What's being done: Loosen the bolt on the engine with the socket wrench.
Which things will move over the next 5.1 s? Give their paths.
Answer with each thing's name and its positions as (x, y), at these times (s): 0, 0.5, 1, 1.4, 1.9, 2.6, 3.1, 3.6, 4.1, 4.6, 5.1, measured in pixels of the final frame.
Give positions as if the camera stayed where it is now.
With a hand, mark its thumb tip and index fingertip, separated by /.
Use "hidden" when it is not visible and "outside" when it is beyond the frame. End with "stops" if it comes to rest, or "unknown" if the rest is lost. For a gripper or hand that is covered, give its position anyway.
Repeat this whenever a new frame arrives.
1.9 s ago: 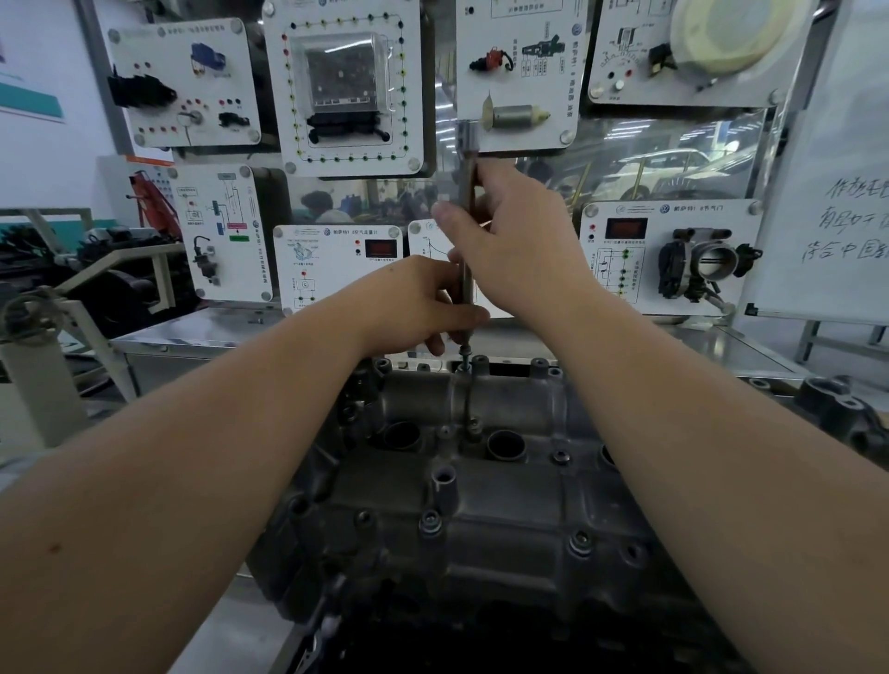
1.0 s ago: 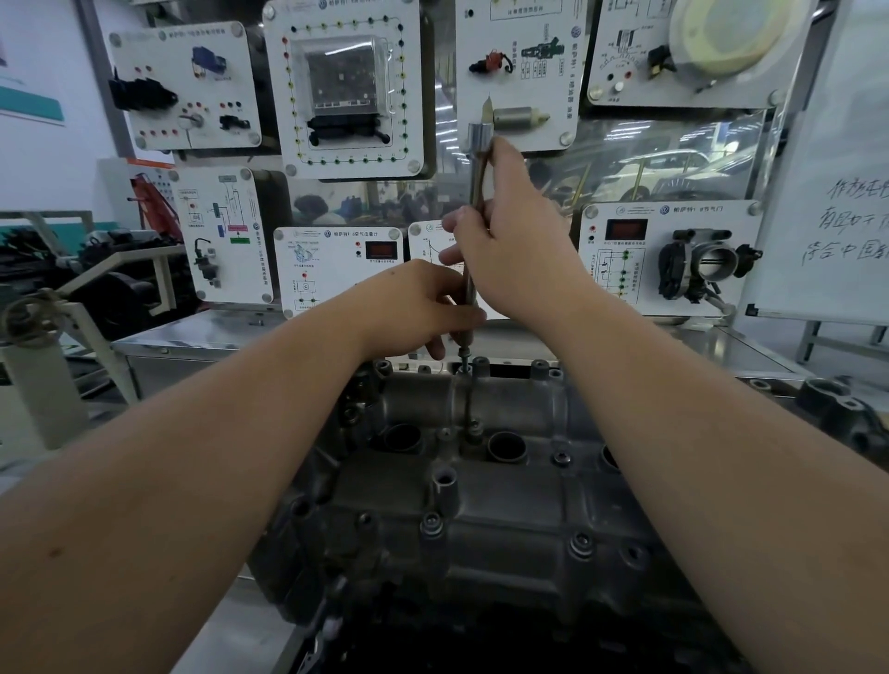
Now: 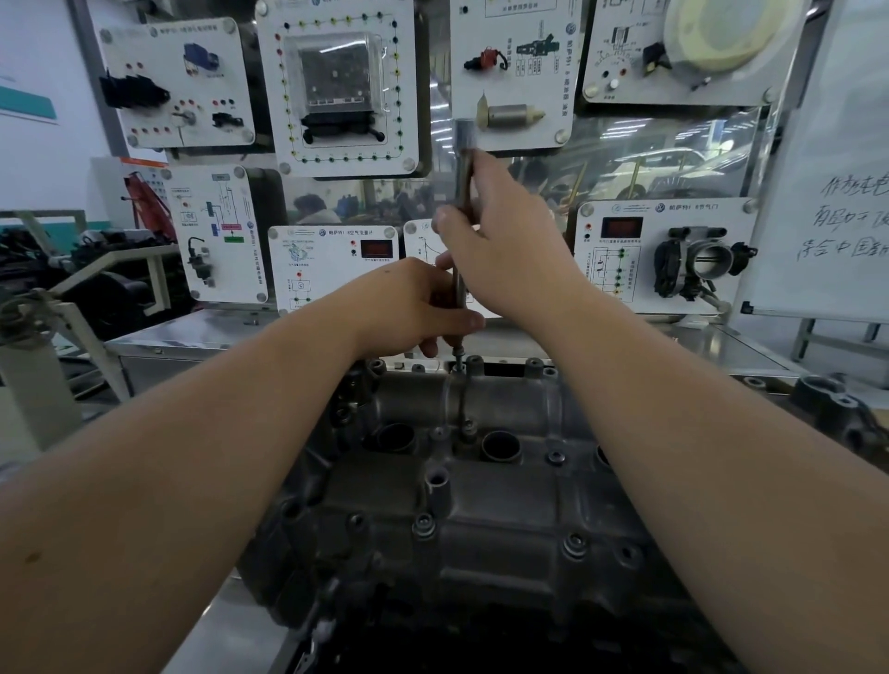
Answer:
right hand: (443, 203)/(444, 175) (436, 206)/(437, 193) (437, 199)/(443, 200) (436, 206)/(442, 198) (432, 202)/(443, 210) (454, 196)/(453, 169) (453, 200)/(459, 163) (449, 199)/(453, 169) (435, 198)/(445, 178) (431, 199)/(438, 175) (440, 196)/(448, 207)

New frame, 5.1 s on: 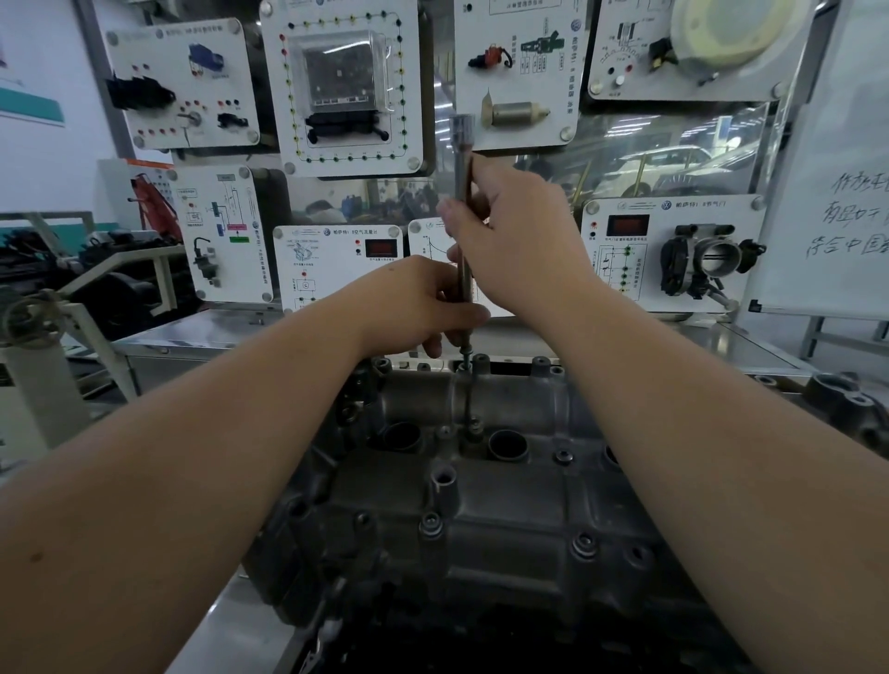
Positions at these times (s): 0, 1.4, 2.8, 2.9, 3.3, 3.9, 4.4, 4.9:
right hand: (446, 193)/(454, 205) (450, 193)/(448, 175) (443, 195)/(449, 198) (464, 193)/(460, 202) (448, 198)/(446, 188) (456, 192)/(452, 177) (455, 193)/(451, 176) (443, 199)/(442, 181)

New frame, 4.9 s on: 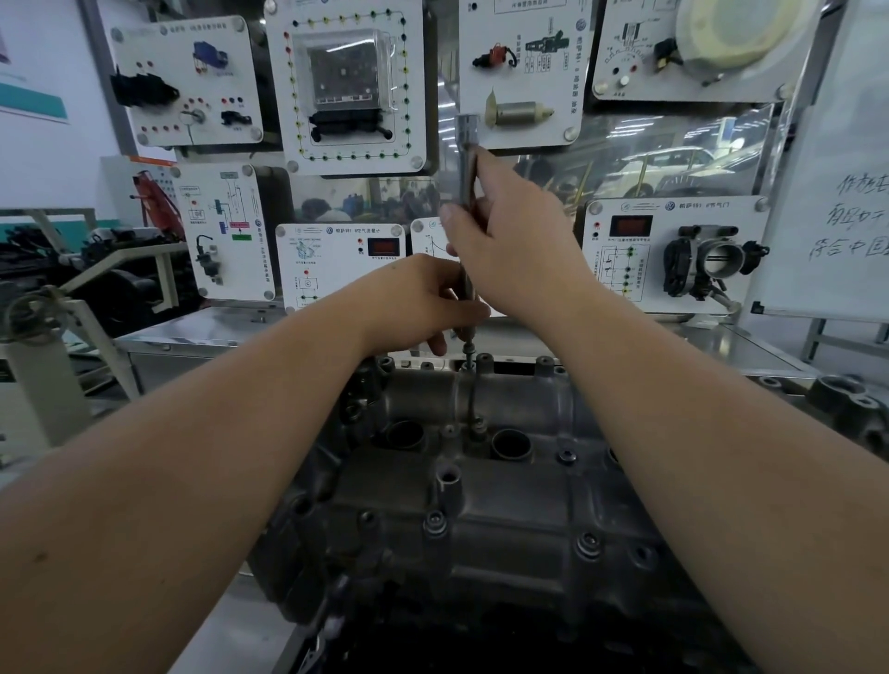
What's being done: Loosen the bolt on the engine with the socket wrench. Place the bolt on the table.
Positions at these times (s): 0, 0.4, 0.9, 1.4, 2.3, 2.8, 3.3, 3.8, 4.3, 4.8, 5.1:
chrome socket wrench extension bar: (468, 228) (475, 227) (471, 227) (463, 228) (469, 230) (490, 210) (502, 208) (621, 207) hidden hidden hidden
long steel engine bolt: (469, 354) (469, 354) (469, 354) (469, 354) (470, 358) (470, 362) (467, 343) (538, 288) hidden hidden hidden
left hand: (482, 305)/(476, 311) (482, 307)/(485, 307) (482, 310)/(480, 312) (485, 307)/(477, 309) (469, 345)/(472, 333) (472, 352)/(478, 347) (480, 309)/(467, 314) (554, 268)/(546, 260) unknown
right hand: (448, 197)/(447, 179) (463, 190)/(474, 149) (445, 195)/(459, 161) (444, 197)/(461, 140) (456, 210)/(456, 205) (477, 181)/(479, 164) (490, 180)/(498, 155) (596, 162)/(604, 170) unknown

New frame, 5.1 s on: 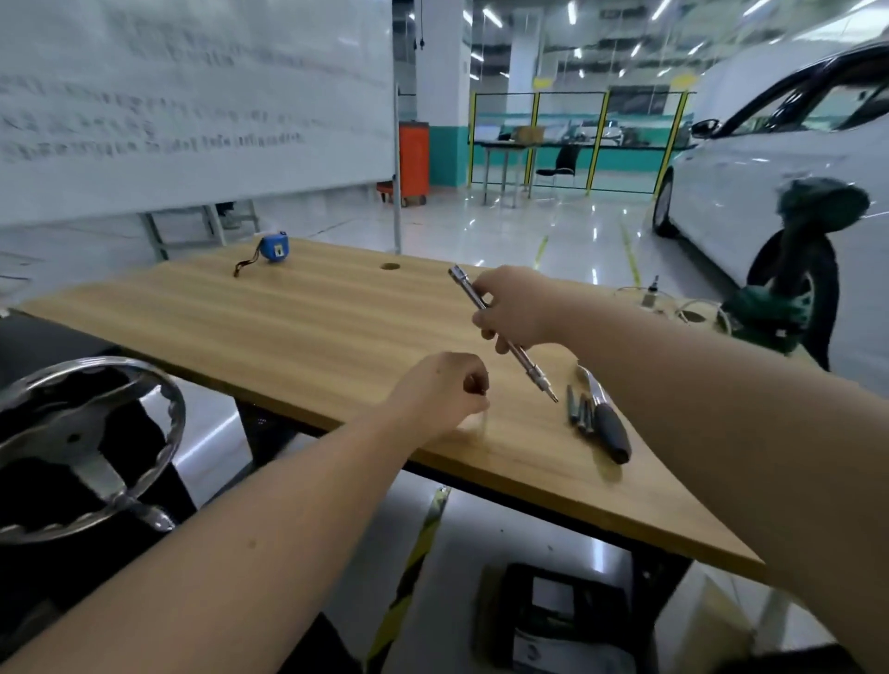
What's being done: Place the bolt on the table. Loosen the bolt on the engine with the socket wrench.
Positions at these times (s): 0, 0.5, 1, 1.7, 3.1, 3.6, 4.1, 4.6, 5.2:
chrome socket wrench extension bar: (503, 332) (549, 319) (405, 299) hidden hidden hidden hidden hidden hidden
long steel engine bolt: (485, 413) (564, 411) hidden hidden hidden hidden hidden hidden hidden
left hand: (486, 398)/(483, 391) (550, 438)/(545, 393) (433, 394)/(418, 369) unknown
right hand: (480, 312)/(478, 309) (528, 299)/(527, 295) (382, 275)/(382, 271) unknown

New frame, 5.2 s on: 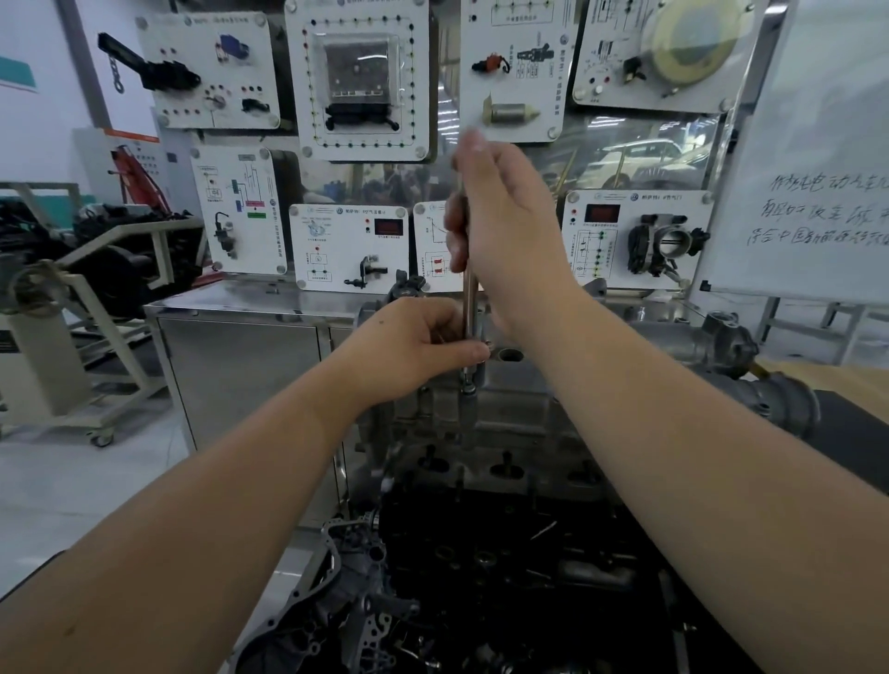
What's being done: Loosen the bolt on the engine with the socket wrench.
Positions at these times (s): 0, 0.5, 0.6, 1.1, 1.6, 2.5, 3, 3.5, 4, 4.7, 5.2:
left hand: (490, 347)/(464, 353) (478, 340)/(471, 346) (485, 340)/(473, 342) (483, 339)/(478, 337) (482, 339)/(477, 340) (477, 348)/(477, 350) (475, 347)/(497, 338) (472, 349)/(494, 342) (481, 346)/(479, 342) stops
right hand: (466, 142)/(451, 185) (446, 175)/(438, 201) (449, 178)/(435, 204) (450, 176)/(442, 212) (448, 183)/(442, 205) (470, 175)/(474, 209) (463, 179)/(482, 198) (454, 182)/(470, 201) (457, 188)/(463, 204) (477, 143)/(470, 225) (462, 216)/(460, 250)

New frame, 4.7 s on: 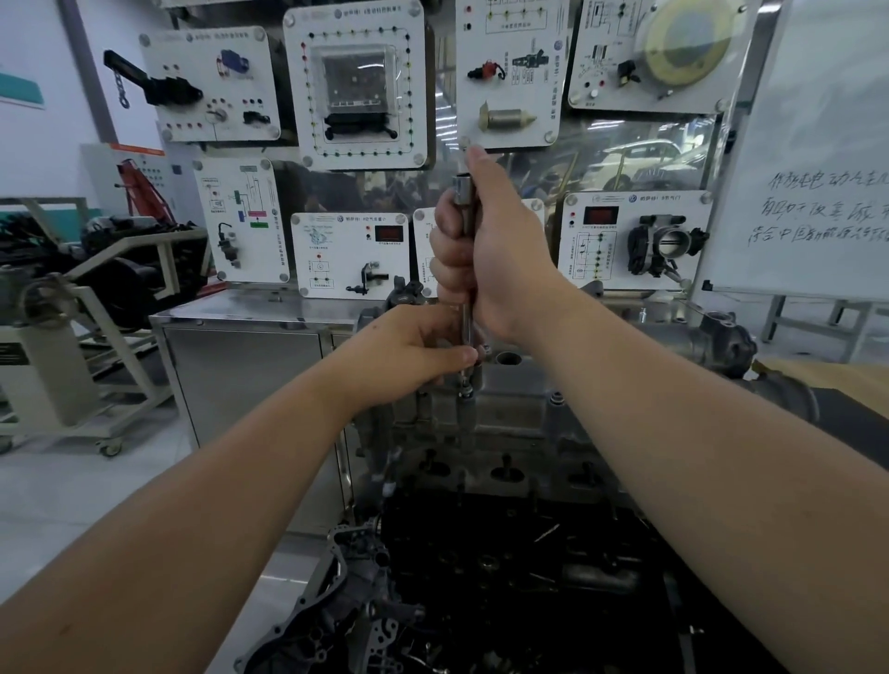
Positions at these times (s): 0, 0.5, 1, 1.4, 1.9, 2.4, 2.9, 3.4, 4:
left hand: (477, 353)/(482, 345) (478, 352)/(476, 346) (477, 352)/(463, 349) (472, 351)/(464, 345) (471, 347)/(482, 348) (471, 350)/(479, 344) (467, 341)/(476, 345) (469, 342)/(483, 342) (473, 341)/(489, 347)
right hand: (467, 151)/(462, 231) (455, 223)/(454, 256) (445, 257)/(452, 259) (449, 275)/(456, 242) (453, 295)/(448, 272) (463, 309)/(459, 291) (465, 302)/(452, 299) (466, 317)/(463, 292) (470, 315)/(479, 272)

